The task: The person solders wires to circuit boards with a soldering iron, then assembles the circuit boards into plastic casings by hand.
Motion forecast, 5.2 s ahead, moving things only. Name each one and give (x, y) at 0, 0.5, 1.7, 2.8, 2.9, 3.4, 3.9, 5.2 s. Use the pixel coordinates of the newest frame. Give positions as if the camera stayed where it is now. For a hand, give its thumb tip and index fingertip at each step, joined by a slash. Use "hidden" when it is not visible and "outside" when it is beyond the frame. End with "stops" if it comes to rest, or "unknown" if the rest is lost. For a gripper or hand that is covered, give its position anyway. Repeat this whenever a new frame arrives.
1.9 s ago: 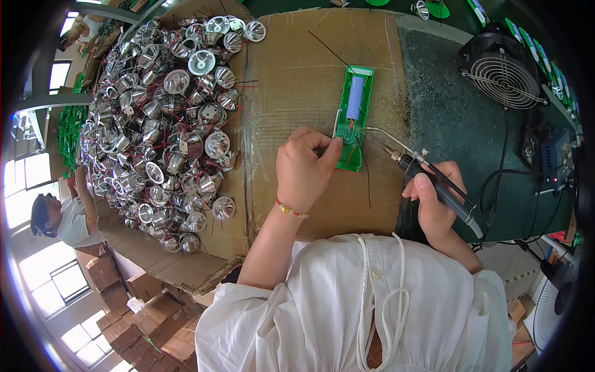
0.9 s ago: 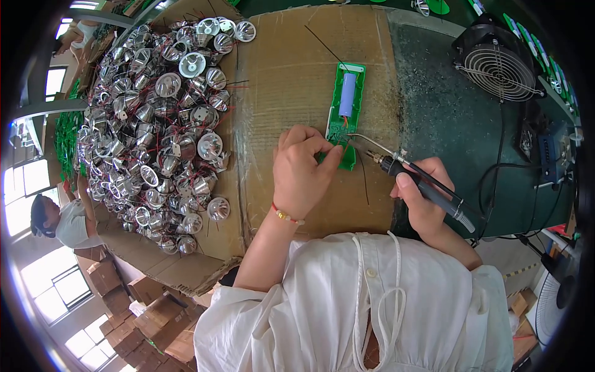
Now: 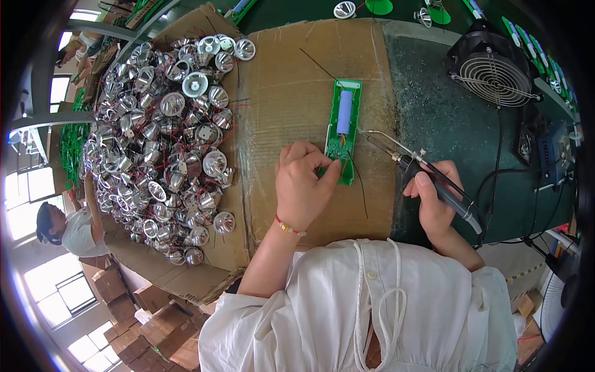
soldering iron: (434, 187) (447, 174) (448, 160) (451, 144) (448, 146) (453, 149) (453, 144) (456, 142)
green casing with battery and circuit board: (343, 132) (338, 61) outside stops
silver reflector cup with wires: hidden (315, 122) (273, 8) stops
left hand: (334, 164)/(329, 165) (310, 100)/(310, 105) (288, 52)/(225, 32) (330, 175)/(309, 144) stops
right hand: (420, 174)/(424, 168) (430, 160)/(434, 158) (435, 148)/(435, 149) (439, 133)/(436, 137) (440, 136)/(437, 140) (442, 136)/(437, 144) (443, 132)/(438, 142) (444, 129)/(438, 138)

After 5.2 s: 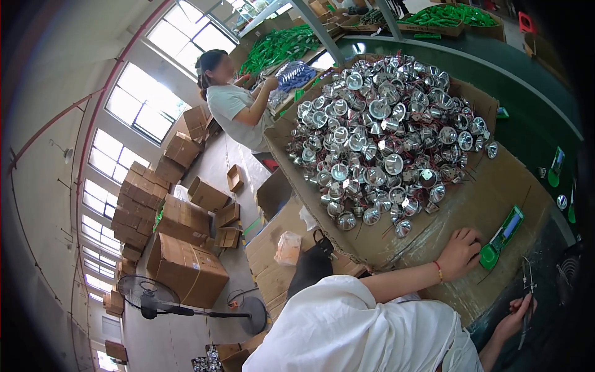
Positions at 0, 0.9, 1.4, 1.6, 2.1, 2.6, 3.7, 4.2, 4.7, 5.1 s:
soldering iron: (529, 305) (522, 312) (521, 309) (519, 312) (518, 313) (504, 320) (505, 308) (504, 302) (505, 306) (510, 315)
silver reflector cup with wires: hidden (478, 209) (478, 209) (478, 209) (487, 223) stops
left hand: (476, 257)/(475, 251) (424, 220)/(401, 189) (458, 212)/(463, 187) (463, 220)/(470, 197) (481, 210)/(480, 206) (477, 251)/(474, 251) (482, 254)/(479, 253) (482, 252)/(478, 252) stops
right hand: (530, 292)/(524, 296) (526, 296)/(520, 300) (524, 294)/(521, 295) (522, 296)/(520, 297) (521, 296)/(519, 297) (501, 307)/(508, 304) (503, 296)/(505, 298) (501, 289)/(503, 292) (504, 293)/(506, 295) (512, 302)/(512, 304)

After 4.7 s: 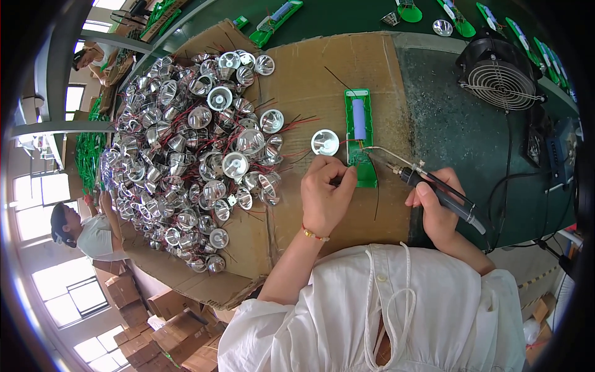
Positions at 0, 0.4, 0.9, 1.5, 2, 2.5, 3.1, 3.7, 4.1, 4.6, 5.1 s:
soldering iron: (435, 193) (452, 191) (464, 183) (464, 179) (464, 179) (465, 175) (477, 157) (455, 196) (455, 202) (446, 204) (451, 192)
green casing with battery and circuit board: (275, 24) (275, 24) (275, 24) (275, 24) (336, 92) (369, 153) stops
silver reflector cup with wires: hidden (344, 204) (367, 48) stops
left hand: (351, 169)/(347, 173) (346, 165)/(343, 173) (356, 76)/(344, 63) (295, 38)/(282, 9) (345, 121)/(334, 83) (297, 122)/(289, 111) (331, 146)/(327, 144) (356, 179)/(351, 178) (359, 178)/(353, 176) stops
right hand: (420, 182)/(425, 180) (441, 180)/(444, 178) (451, 168)/(453, 168) (454, 169)/(455, 168) (449, 165)/(450, 164) (452, 159)/(451, 158) (463, 147)/(459, 149) (439, 190)/(444, 182) (441, 194)/(446, 183) (434, 199)/(439, 190) (438, 189)/(441, 182)

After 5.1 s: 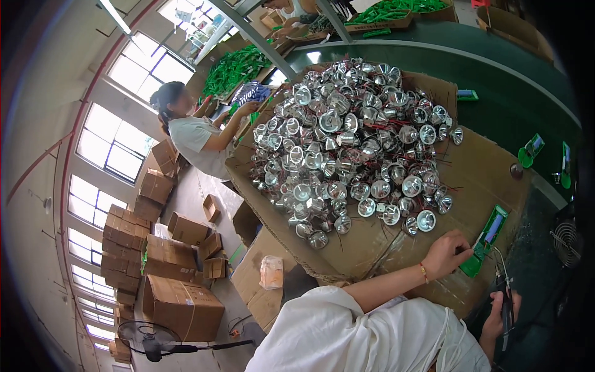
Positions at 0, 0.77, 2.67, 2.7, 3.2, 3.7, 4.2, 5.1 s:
soldering iron: (506, 299) (498, 301) (497, 306) (497, 306) (491, 307) (504, 307) (518, 303) (514, 307)
green casing with battery and circuit board: (484, 241) (484, 241) (484, 241) (484, 241) (484, 241) (488, 239) (506, 195) (537, 122)
silver reflector cup with wires: (517, 171) (517, 171) (517, 171) (517, 171) (517, 171) (517, 171) (517, 171) (523, 155)
silver reflector cup with wires: hidden (455, 268) hidden hidden hidden hidden (491, 235) (540, 131)
left hand: (467, 251)/(463, 249) (463, 250)/(459, 249) (463, 260)/(461, 258) (463, 260)/(461, 258) (465, 260)/(461, 258) (463, 260)/(459, 258) (473, 206)/(468, 210) (516, 160)/(514, 149)
right hand: (501, 292)/(504, 290) (493, 288)/(497, 290) (491, 296)/(496, 296) (491, 296)/(495, 297) (486, 297)/(490, 298) (500, 295)/(504, 296) (518, 288)/(518, 291) (507, 293)/(512, 295)

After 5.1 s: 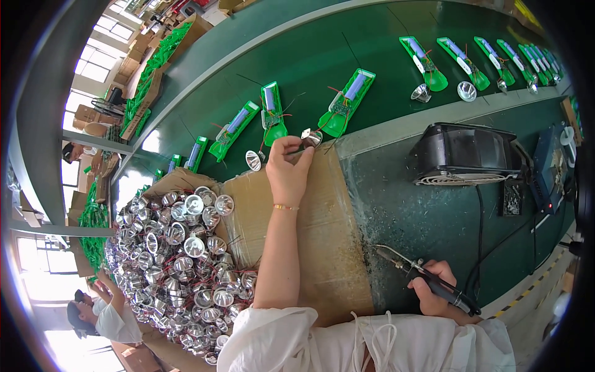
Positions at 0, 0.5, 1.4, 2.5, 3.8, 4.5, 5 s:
soldering iron: (435, 282) (435, 282) (432, 282) (434, 284) (432, 278) (430, 277) (432, 269)
green casing with battery and circuit board: (347, 102) (347, 102) (347, 102) (347, 102) (366, 102) (318, 95) (249, 231)
silver reflector cup with wires: (311, 139) (317, 135) (319, 131) (351, 143) (383, 136) (366, 143) (342, 271)
left hand: (310, 147)/(300, 137) (322, 143)/(314, 128) (320, 143)/(311, 124) (347, 156)/(341, 135) (354, 126)/(346, 110) (337, 103)/(332, 100) (271, 232)/(276, 218)
right hand: (413, 280)/(423, 272) (414, 280)/(425, 273) (412, 281)/(424, 272) (410, 281)/(420, 273) (414, 273)/(421, 269) (408, 271)/(416, 267) (424, 266)/(427, 246)

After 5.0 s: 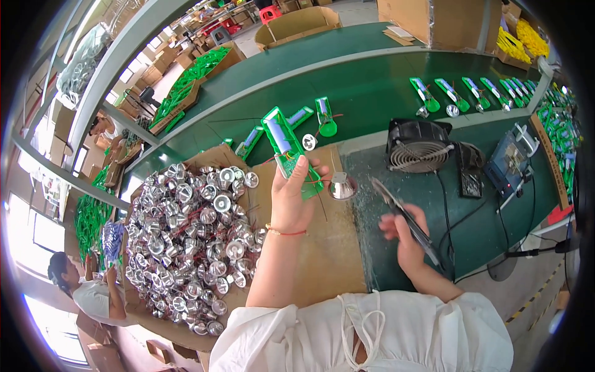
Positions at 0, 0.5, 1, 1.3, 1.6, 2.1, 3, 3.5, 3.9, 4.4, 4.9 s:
soldering iron: (407, 221) (391, 215) (391, 225) (395, 226) (391, 228) (383, 230) (378, 232) (381, 225) stops
green casing with battery and circuit board: (291, 153) (307, 202) (328, 214) (310, 214) (305, 220) (314, 216) (315, 214) (312, 226) (305, 227) (314, 231) (276, 207)
silver reflector cup with wires: (341, 186) (366, 217) (370, 227) (364, 227) (361, 230) (356, 235) (353, 238) (355, 227) (354, 225) (348, 225) (302, 199)
left hand: (303, 157)/(304, 156) (332, 208)/(318, 197) (363, 229)/(341, 207) (364, 235)/(329, 211) (360, 238)/(324, 217) (353, 245)/(334, 210) (345, 245)/(330, 211) (345, 238)/(328, 221) (345, 240)/(324, 222) (340, 233)/(328, 220) (282, 208)/(292, 191)
right hand: (400, 216)/(401, 205) (362, 230)/(388, 189) (368, 243)/(395, 221) (373, 239)/(391, 199) (369, 239)/(384, 200) (355, 252)/(381, 212) (350, 252)/(378, 217) (365, 225)/(369, 201) (369, 223)/(366, 204) (359, 226)/(364, 203) (362, 228)/(372, 200)

